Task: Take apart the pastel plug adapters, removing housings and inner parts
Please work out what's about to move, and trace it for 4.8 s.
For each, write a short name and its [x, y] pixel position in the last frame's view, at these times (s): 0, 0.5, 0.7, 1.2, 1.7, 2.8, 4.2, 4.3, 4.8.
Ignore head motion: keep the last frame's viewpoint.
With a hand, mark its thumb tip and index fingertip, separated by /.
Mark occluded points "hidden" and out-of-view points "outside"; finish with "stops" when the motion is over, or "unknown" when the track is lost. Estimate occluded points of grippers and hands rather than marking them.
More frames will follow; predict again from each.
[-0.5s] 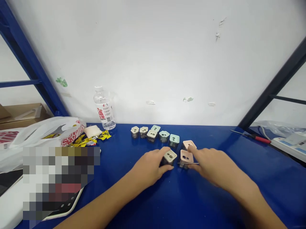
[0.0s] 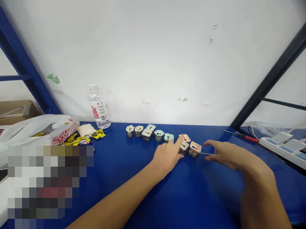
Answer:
small red-handled screwdriver: [208, 154] [196, 141] [167, 165] [150, 185] [147, 189] hidden [147, 170] [146, 171] [150, 153]
mint rectangular adapter top: [169, 137] [171, 148] [154, 156] [143, 170] [139, 170] [137, 174] [131, 150] [132, 150] [127, 142]
smoky rectangular adapter housing: [168, 141] [162, 152] [159, 157] [149, 173] [145, 175] [141, 171] [140, 165] stops
left hand: [182, 156]/[181, 137] [171, 155]/[169, 145] [161, 164]/[156, 153] [148, 181]/[138, 166] [146, 185]/[139, 167] [143, 176]/[135, 168] [133, 154]/[141, 140] [132, 152]/[141, 139] [128, 136]/[133, 140]
right hand: [207, 153]/[204, 146] [190, 145]/[190, 144] [157, 167]/[156, 151] [148, 180]/[143, 173] [147, 179]/[136, 171] [141, 179]/[132, 175] [133, 177]/[138, 158] [133, 178]/[139, 157] [146, 152]/[148, 161]

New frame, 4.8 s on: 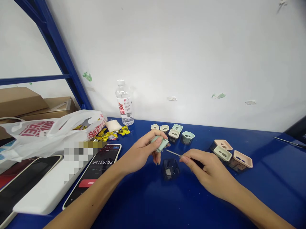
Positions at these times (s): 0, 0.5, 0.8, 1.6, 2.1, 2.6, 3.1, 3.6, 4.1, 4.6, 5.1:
small red-handled screwdriver: [185, 158] [188, 158] [186, 158] [188, 165] [185, 167] [189, 166] [189, 165] [185, 169] [185, 164] stops
mint rectangular adapter top: [160, 143] [162, 148] [163, 149] [166, 164] [166, 165] [166, 164] [166, 163] [168, 164] [167, 165] stops
left hand: [163, 137]/[166, 141] [167, 142]/[170, 145] [168, 143]/[171, 147] [173, 154]/[166, 164] [173, 155]/[165, 164] [172, 152]/[164, 163] [172, 152]/[163, 164] [175, 154]/[168, 164] stops
right hand: [182, 157]/[182, 167] [185, 156]/[187, 170] [183, 157]/[184, 173] [190, 165]/[198, 182] [185, 166]/[197, 179] [188, 162]/[206, 180] [187, 161]/[202, 181] [185, 162]/[184, 182] [188, 167]/[189, 180] [184, 168]/[189, 179] [186, 165]/[187, 177]

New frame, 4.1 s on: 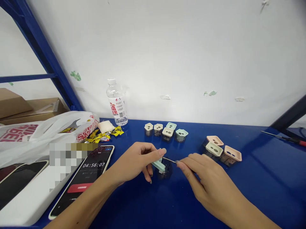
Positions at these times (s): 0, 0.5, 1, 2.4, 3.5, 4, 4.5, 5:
small red-handled screwdriver: [177, 163] [179, 166] [178, 165] [177, 168] [177, 167] [180, 166] [186, 169] [184, 166]
mint rectangular adapter top: [159, 165] [160, 166] [159, 166] [159, 165] [156, 154] [167, 157] [173, 162] [166, 157]
clear plastic inner part: hidden hidden hidden hidden [160, 148] [160, 150] [164, 159] [157, 154]
left hand: [169, 153]/[158, 162] [169, 154]/[159, 163] [167, 153]/[159, 164] [166, 153]/[159, 163] [164, 142]/[165, 143] [168, 151]/[170, 149] [176, 173]/[168, 155] [170, 167]/[163, 151]
right hand: [180, 165]/[182, 178] [176, 166]/[181, 177] [178, 164]/[179, 175] [177, 168]/[175, 174] [180, 167]/[174, 174] [180, 168]/[181, 179] [184, 172]/[184, 184] [185, 168]/[184, 177]

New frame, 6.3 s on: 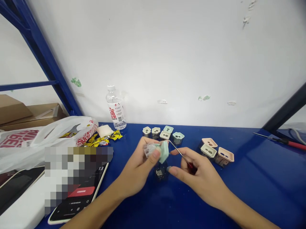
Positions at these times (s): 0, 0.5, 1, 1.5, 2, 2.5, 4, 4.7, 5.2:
small red-handled screwdriver: [184, 158] [185, 159] [188, 153] [175, 166] [179, 160] [187, 135] [169, 168] [171, 153] [180, 156]
mint rectangular adapter top: [163, 151] [174, 160] [173, 157] [166, 168] [173, 158] [186, 148] stops
smoky rectangular adapter housing: [161, 173] [161, 173] [161, 173] [161, 174] [172, 166] [185, 155] [182, 153] stops
clear plastic inner part: [151, 151] [159, 159] [158, 164] hidden hidden hidden hidden hidden hidden
mint hexagonal adapter top: [178, 135] [178, 135] [178, 135] [178, 135] [178, 135] [178, 135] [172, 178] [166, 162] [159, 150]
smoky hexagonal adapter housing: [177, 141] [177, 141] [177, 141] [177, 141] [177, 141] [177, 141] [159, 177] [165, 171] [165, 171]
left hand: [157, 148]/[159, 146] [168, 161]/[171, 156] [168, 173]/[168, 150] [169, 183]/[169, 154] [157, 163]/[155, 143] [160, 156]/[161, 153] [161, 185]/[166, 180] [165, 172]/[170, 159] [160, 153]/[162, 142]
right hand: [168, 167]/[169, 157] [166, 174]/[169, 148] [173, 166]/[175, 149] [164, 178]/[159, 158] [171, 164]/[169, 153] [180, 136]/[190, 139] [160, 189]/[176, 175] [171, 148]/[177, 167] [181, 154]/[185, 168]

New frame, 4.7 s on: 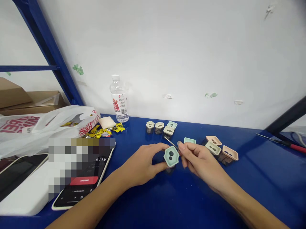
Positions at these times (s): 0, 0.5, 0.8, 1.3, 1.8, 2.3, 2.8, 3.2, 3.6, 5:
small red-handled screwdriver: [177, 148] [187, 151] [184, 155] [184, 154] [184, 155] [183, 156] [183, 158] [183, 157] [184, 154] [182, 158]
mint hexagonal adapter top: [171, 156] [164, 144] [165, 146] [165, 146] [166, 146] [166, 147] [167, 150] stops
left hand: [171, 166]/[175, 153] [167, 147]/[167, 136] [167, 149]/[169, 137] [166, 151]/[169, 138] [168, 152]/[171, 137] [167, 153]/[171, 139] [167, 155]/[173, 143] [168, 155]/[174, 144] [167, 153]/[172, 142] [166, 154]/[173, 140]
right hand: [177, 143]/[182, 162] [189, 149]/[191, 163] [183, 155]/[188, 166] [184, 153]/[188, 168] [184, 154]/[187, 168] [183, 153]/[187, 168] [182, 158]/[188, 173] [184, 155]/[193, 168] [185, 153]/[193, 166] [183, 157]/[193, 173]

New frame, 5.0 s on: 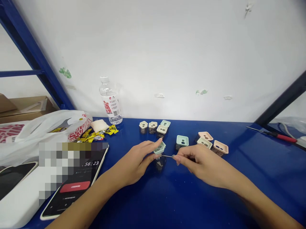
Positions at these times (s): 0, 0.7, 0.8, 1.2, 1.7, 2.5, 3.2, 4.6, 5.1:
small red-handled screwdriver: [174, 156] [175, 156] [175, 158] [173, 157] [175, 160] [174, 156] [181, 148] [183, 155] [181, 152]
mint hexagonal adapter top: [160, 149] [159, 148] [159, 148] [159, 149] [158, 149] [158, 148] [158, 147] [164, 152] [165, 153]
left hand: [158, 153]/[164, 139] [159, 153]/[164, 141] [159, 154]/[164, 141] [159, 156]/[163, 143] [159, 156]/[163, 143] [159, 154]/[163, 143] [157, 153]/[161, 137] [161, 154]/[161, 142] [163, 153]/[159, 145]
right hand: [174, 155]/[184, 170] [176, 156]/[183, 164] [176, 159]/[183, 166] [175, 155]/[177, 164] [177, 160]/[180, 167] [176, 154]/[177, 163] [182, 146]/[184, 156] [171, 153]/[171, 163] [165, 167]/[163, 146]

